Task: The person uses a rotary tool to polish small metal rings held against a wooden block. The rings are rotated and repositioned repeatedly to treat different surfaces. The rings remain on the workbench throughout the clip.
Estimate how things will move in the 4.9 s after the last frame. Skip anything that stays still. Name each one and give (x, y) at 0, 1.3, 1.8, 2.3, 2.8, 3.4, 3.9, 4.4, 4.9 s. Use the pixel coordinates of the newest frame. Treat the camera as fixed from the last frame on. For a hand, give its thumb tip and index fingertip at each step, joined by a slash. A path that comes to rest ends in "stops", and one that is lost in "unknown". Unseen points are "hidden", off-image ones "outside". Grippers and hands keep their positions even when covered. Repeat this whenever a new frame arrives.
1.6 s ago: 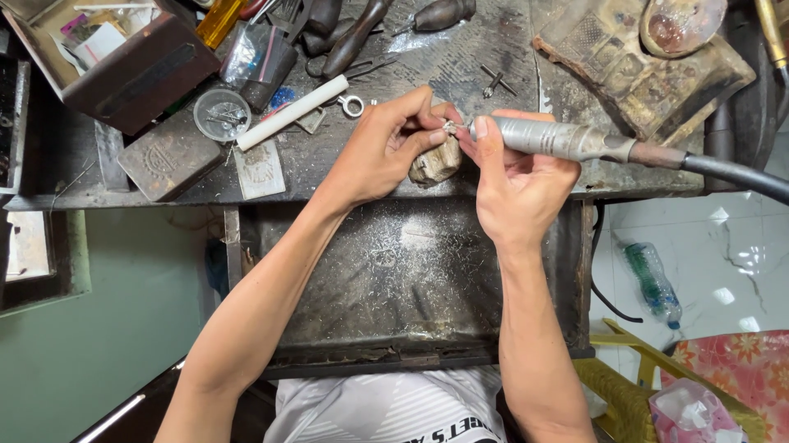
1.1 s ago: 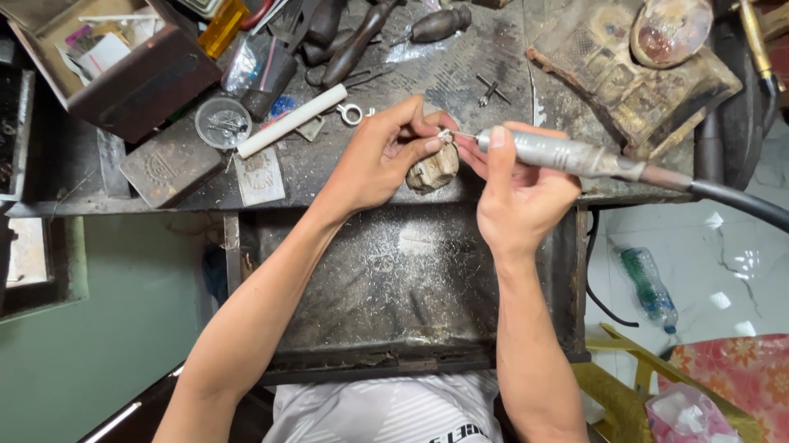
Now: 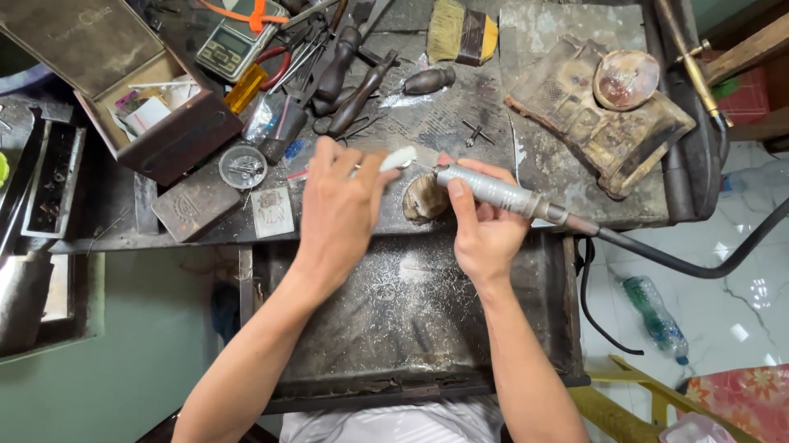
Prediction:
silver rotary tool handpiece: (499, 193) (528, 183) stops
white wax stick: (367, 174) (308, 157) stops
left hand: (397, 170)/(384, 163) (426, 175)/(439, 158) (434, 179)/(429, 172) (437, 178)/(426, 175) stops
right hand: (450, 179)/(464, 164) (488, 172)/(490, 160) (484, 172)/(488, 161) (474, 167)/(484, 162) (468, 167)/(478, 162) (466, 164)/(477, 159) (473, 167)/(482, 161) stops

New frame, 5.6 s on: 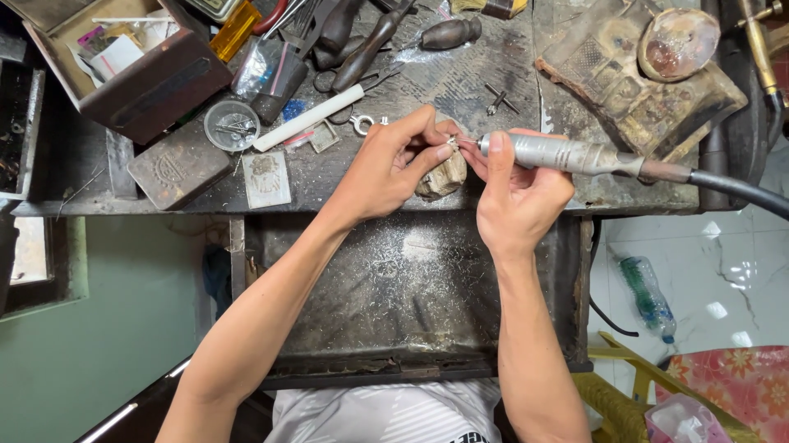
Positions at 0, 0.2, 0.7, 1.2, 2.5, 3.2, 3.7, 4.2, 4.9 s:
silver rotary tool handpiece: (558, 154) (559, 151) (557, 149) (555, 151) (554, 156) (553, 154) (582, 171) (567, 180) (553, 175)
white wax stick: (308, 118) (308, 118) (308, 118) (308, 118) (308, 118) (308, 118) (308, 118) (310, 116) (329, 107)
small silver ring: (451, 144) (451, 143) (450, 142) (448, 141) (451, 142) (449, 142) (429, 134) (394, 154) (394, 154)
left hand: (444, 150)/(435, 152) (450, 150)/(440, 152) (450, 149)/(440, 151) (448, 148)/(438, 152) (445, 148)/(437, 146) (448, 149)/(439, 148) (437, 146)/(426, 132) (347, 126)/(330, 114) (328, 110)/(324, 108)
right hand: (500, 135)/(501, 133) (497, 132)/(499, 130) (495, 131)/(497, 133) (489, 135)/(496, 131) (487, 138)/(495, 135) (486, 136)/(492, 136) (525, 144)/(525, 136) (497, 171)/(535, 136) (498, 181)/(522, 140)

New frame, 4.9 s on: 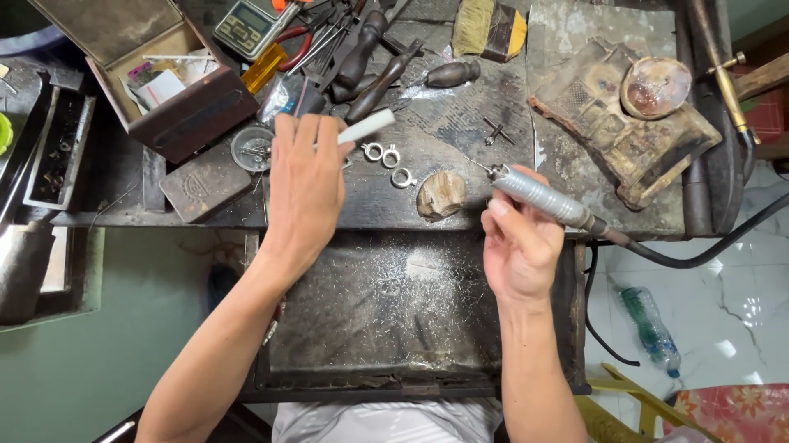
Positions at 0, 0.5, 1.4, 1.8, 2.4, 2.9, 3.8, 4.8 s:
silver rotary tool handpiece: (546, 199) (518, 210) (542, 194) (549, 189) (546, 187) (544, 182) stops
white wax stick: (345, 135) (415, 182) (329, 152) stops
small silver ring: (402, 178) (405, 180) (410, 184) (452, 172) stops
left hand: (345, 138)/(340, 136) (418, 194)/(410, 185) (410, 189)/(417, 172) (449, 173)/(457, 156) (455, 174)/(448, 168) (455, 175)/(449, 171) (452, 175)/(447, 174) (458, 175)/(444, 179)
right hand: (497, 204)/(518, 168) (487, 193)/(486, 178) (523, 182)/(526, 167) (515, 177)/(515, 167) (512, 172)/(511, 165) (495, 166)/(503, 163) (500, 166)/(504, 161) (492, 167)/(500, 165)

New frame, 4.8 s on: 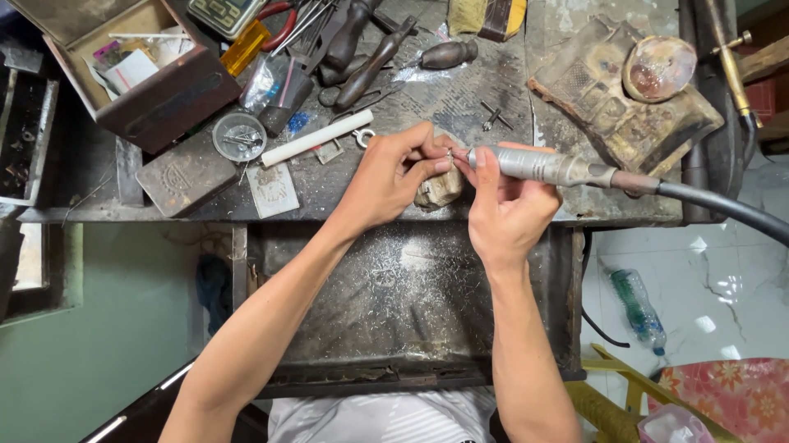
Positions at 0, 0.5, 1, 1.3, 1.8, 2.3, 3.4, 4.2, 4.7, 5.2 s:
silver rotary tool handpiece: (540, 167) (540, 170) (545, 170) (544, 170) (545, 167) (546, 166) (546, 174) (539, 171) (557, 178) (573, 189)
small silver ring: (448, 156) (449, 156) (448, 157) (448, 157) (448, 158) (449, 157) (448, 157) (449, 156) (448, 158) (403, 154)
left hand: (455, 161)/(440, 166) (451, 161)/(439, 160) (449, 162)/(438, 165) (448, 163)/(437, 163) (446, 163)/(435, 165) (449, 162)/(437, 165) (446, 162)/(436, 165) (445, 163)/(434, 163) (443, 166)/(433, 163) (398, 146)/(399, 135)
right hand: (491, 153)/(499, 151) (490, 152)/(498, 147) (498, 152)/(501, 147) (494, 150)/(499, 145) (493, 151)/(494, 149) (490, 149)/(492, 147) (495, 152)/(495, 151) (479, 153)/(489, 152) (501, 154)/(504, 152) (526, 162)/(529, 156)

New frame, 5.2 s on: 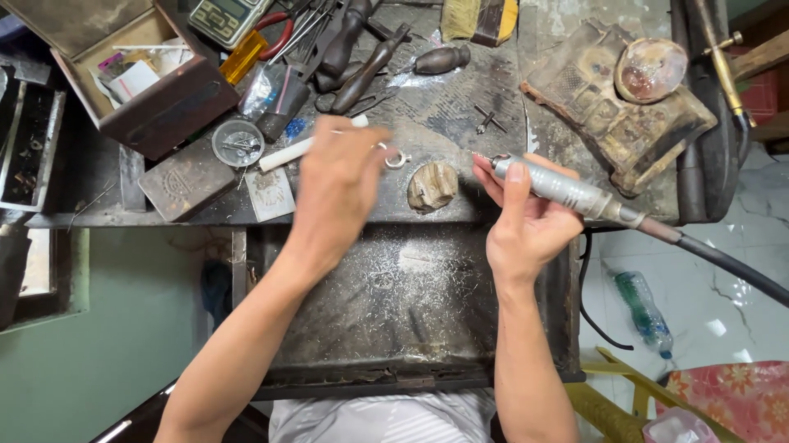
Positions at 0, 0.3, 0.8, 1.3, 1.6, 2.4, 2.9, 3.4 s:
silver rotary tool handpiece: (563, 190) (535, 191) (514, 195) (547, 182) (540, 177) (533, 176) (532, 168) (534, 168)
white wax stick: (311, 144) (333, 136) (405, 170) (320, 135) stops
small silver ring: (396, 159) (396, 159) (396, 159) (398, 157) (443, 158) stops
left hand: (391, 149)/(392, 139) (342, 136)/(333, 133) (414, 178)/(407, 173) (405, 162)/(398, 137) (437, 166)/(445, 141) (443, 163)/(435, 164) (441, 160)/(435, 165) (438, 163)/(418, 165)
right hand: (517, 164)/(519, 158) (489, 168)/(501, 156) (470, 180)/(480, 168) (510, 167)/(528, 150) (499, 162)/(502, 151) (476, 157)/(491, 151) (465, 152)/(479, 148) (472, 155)/(486, 151)

